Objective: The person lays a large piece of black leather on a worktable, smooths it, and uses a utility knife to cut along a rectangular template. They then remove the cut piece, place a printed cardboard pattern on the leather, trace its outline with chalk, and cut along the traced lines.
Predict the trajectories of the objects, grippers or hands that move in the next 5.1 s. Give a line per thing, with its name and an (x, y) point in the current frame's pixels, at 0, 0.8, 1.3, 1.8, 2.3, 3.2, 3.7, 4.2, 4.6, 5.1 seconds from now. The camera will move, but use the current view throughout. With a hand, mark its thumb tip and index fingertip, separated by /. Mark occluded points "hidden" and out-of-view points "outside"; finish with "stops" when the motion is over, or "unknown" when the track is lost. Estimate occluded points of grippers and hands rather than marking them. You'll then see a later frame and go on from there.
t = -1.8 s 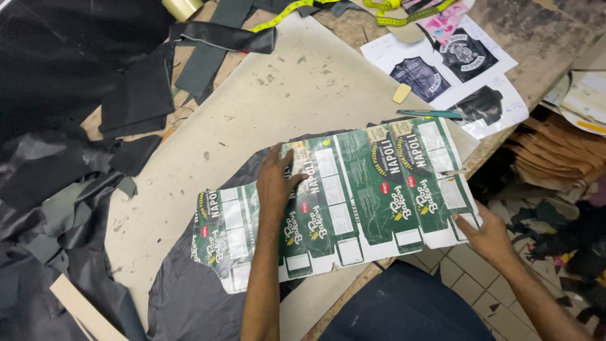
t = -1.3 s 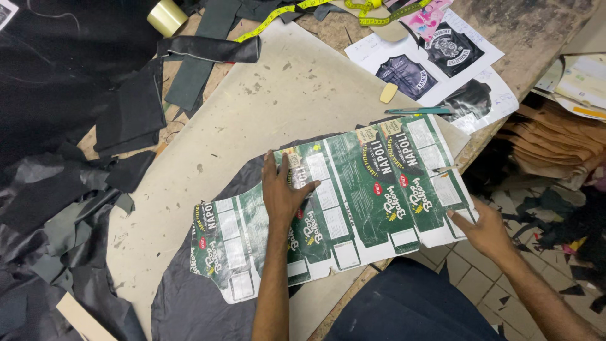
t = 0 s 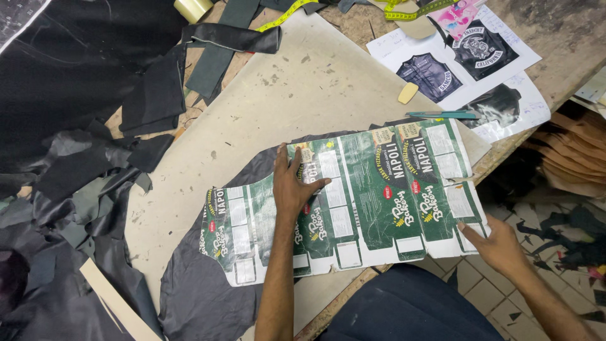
green printed cardboard pattern: (347, 201) (340, 199) (355, 191) stops
yellow tailor's chalk: (408, 93) (414, 91) (416, 111) (368, 124) (275, 145) (339, 130) (379, 121) (422, 111) (402, 119) (302, 135)
left hand: (330, 184)/(297, 150) (350, 165)/(305, 152) (371, 153)/(305, 153) stops
right hand: (460, 226)/(463, 220) (419, 96)/(406, 86) (427, 118)/(414, 108) (376, 128)/(363, 122) (283, 146)/(268, 144) (353, 133)/(339, 132) (465, 107)/(441, 103) (433, 113)/(423, 103) (411, 121)/(403, 115) (299, 141)/(292, 133)

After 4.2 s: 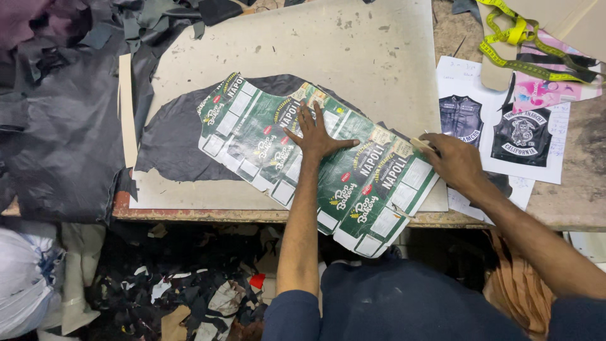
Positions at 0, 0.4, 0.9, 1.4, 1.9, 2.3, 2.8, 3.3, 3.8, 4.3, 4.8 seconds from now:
yellow tailor's chalk: (419, 144) (402, 138) (319, 87) (299, 57) (301, 75) (333, 102) (330, 103) (289, 84) (318, 86) (347, 89) (347, 89)
left hand: (359, 145)/(312, 103) (359, 147)/(313, 104) (360, 147)/(313, 104) (362, 147)/(315, 103) (363, 146)/(315, 103) (359, 142)/(316, 102) (339, 132)/(315, 100) (319, 141)/(305, 109) (316, 140)/(307, 116) (314, 140)/(306, 123) (318, 145)/(313, 132)
right hand: (421, 151)/(424, 139) (403, 145)/(404, 136) (311, 89)/(312, 79) (295, 60)/(294, 51) (303, 73)/(300, 67) (331, 104)/(327, 92) (326, 104)/(323, 91) (292, 82)/(288, 77) (279, 74)/(282, 34) (247, 102)/(244, 70) (229, 132)/(216, 101)

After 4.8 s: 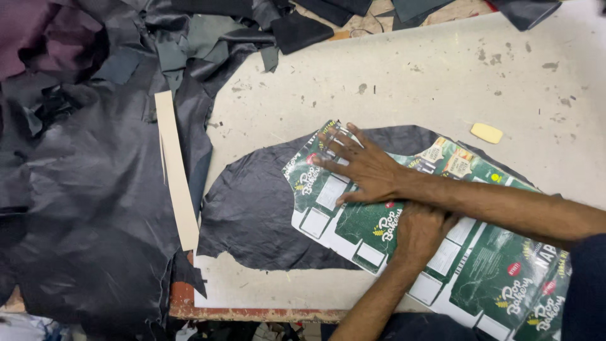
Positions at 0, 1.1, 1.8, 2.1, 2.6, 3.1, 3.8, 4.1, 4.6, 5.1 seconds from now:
green printed cardboard pattern: (450, 232) (450, 232) (450, 232) (450, 232) (450, 232) (450, 232) (450, 232) (450, 232) (459, 244) (444, 228)
yellow tailor's chalk: (487, 133) (487, 133) (487, 133) (487, 133) (487, 133) (487, 133) (487, 133) (533, 157) outside outside
left hand: (460, 218)/(445, 197) (472, 233)/(446, 184) (475, 225)/(451, 179) (466, 219)/(449, 179) (414, 219)/(358, 195) (418, 229)/(352, 206) (412, 213)/(358, 193) (443, 197)/(403, 168) (480, 328)/(475, 272) (446, 296)/(451, 273)
right hand: (337, 203)/(316, 162) (527, 268)/(586, 223) (525, 229)/(581, 184) (487, 255)/(520, 210) (417, 215)/(428, 172) (366, 173)/(366, 136) (400, 174)/(400, 130) (558, 175)/(545, 153) (582, 327)/outside (528, 336)/(524, 305)

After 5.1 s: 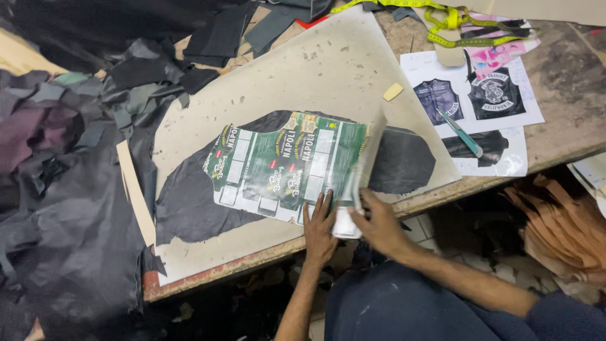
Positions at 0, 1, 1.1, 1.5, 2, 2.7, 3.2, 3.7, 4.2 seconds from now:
green printed cardboard pattern: (308, 169) (250, 151) (212, 138) (60, 57) (244, 41) (230, 57) stops
yellow tailor's chalk: (393, 92) (393, 92) (393, 92) (393, 92) (393, 92) (393, 92) (395, 97) (266, 131) (268, 134)
left hand: (342, 225)/(338, 205) (225, 193)/(232, 186) (177, 174)/(180, 168) (60, 68)/(31, 61) (265, 72)/(274, 55) (264, 98)/(261, 98) (259, 128)/(250, 129) (263, 133)/(253, 135) (263, 134)/(254, 136)
right hand: (349, 210)/(350, 195) (352, 238)/(349, 229) (350, 234)/(347, 225) (346, 226)/(344, 219) (355, 232)/(353, 223) (404, 168)/(399, 162) (410, 126)/(408, 121) (293, 150)/(289, 142) (292, 153)/(286, 146)

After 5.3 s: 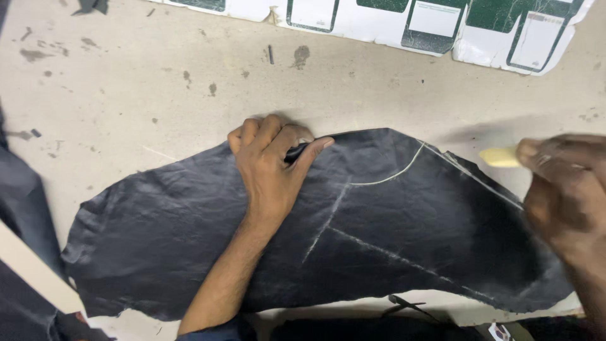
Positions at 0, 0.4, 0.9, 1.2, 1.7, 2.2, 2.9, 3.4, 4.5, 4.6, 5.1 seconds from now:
yellow tailor's chalk: (500, 156) (530, 219) outside stops
teal utility knife: outside outside outside outside outside (507, 248) (438, 295) (472, 311) (470, 301) (467, 298) (461, 282)
long beige cardboard strip: (38, 270) (38, 270) (38, 270) (38, 270) (38, 270) (38, 270) outside (510, 253) (523, 268) (520, 264) (508, 248)
left hand: (330, 147)/(306, 140) (323, 130)/(302, 125) (365, 154)/(349, 108) (505, 269)/(521, 225) (503, 332)/(510, 320) (249, 231)/(239, 219) (78, 245)/(46, 235) (489, 270)/(505, 237) (481, 269)/(540, 221) (481, 268)/(539, 220) (468, 262)/(524, 207)
right hand: (514, 159)/(508, 153) (533, 225)/(540, 216) outside (596, 224)/outside outside (479, 236)/(478, 216) (421, 283)/(419, 265) (449, 290)/(444, 281) (450, 283)/(443, 275) (447, 280)/(439, 274) (440, 268)/(434, 261)

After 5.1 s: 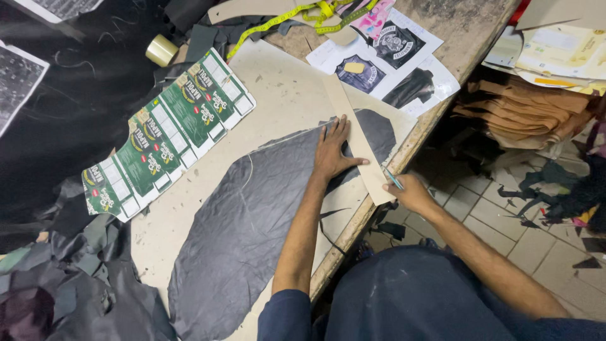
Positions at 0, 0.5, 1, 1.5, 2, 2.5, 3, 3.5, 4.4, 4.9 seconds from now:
teal utility knife: (393, 179) (374, 130) (358, 115) (391, 179) (421, 165) (410, 173) (386, 107) (380, 103) (369, 113) (368, 112)
long beige cardboard strip: (359, 140) (358, 141) (359, 140) (359, 140) (355, 144) (338, 157) (317, 138) stops
small black leather offcut: hidden hidden hidden (381, 134) (479, 231) hidden hidden hidden hidden hidden
left hand: (369, 166)/(348, 120) (371, 167)/(348, 120) (373, 168)/(350, 121) (373, 168)/(349, 122) (370, 172)/(341, 129) (327, 158)/(297, 153) (289, 155)/(262, 156) (290, 149)/(260, 156) (298, 149)/(257, 160) (296, 153)/(259, 164)
right hand: (383, 187)/(386, 188) (374, 136)/(374, 124) (356, 119)/(356, 107) (391, 185)/(392, 171) (431, 172)/(429, 165) (399, 176)/(396, 163) (379, 117)/(376, 110) (374, 118)/(366, 111) (372, 124)/(362, 118) (371, 123)/(362, 118)

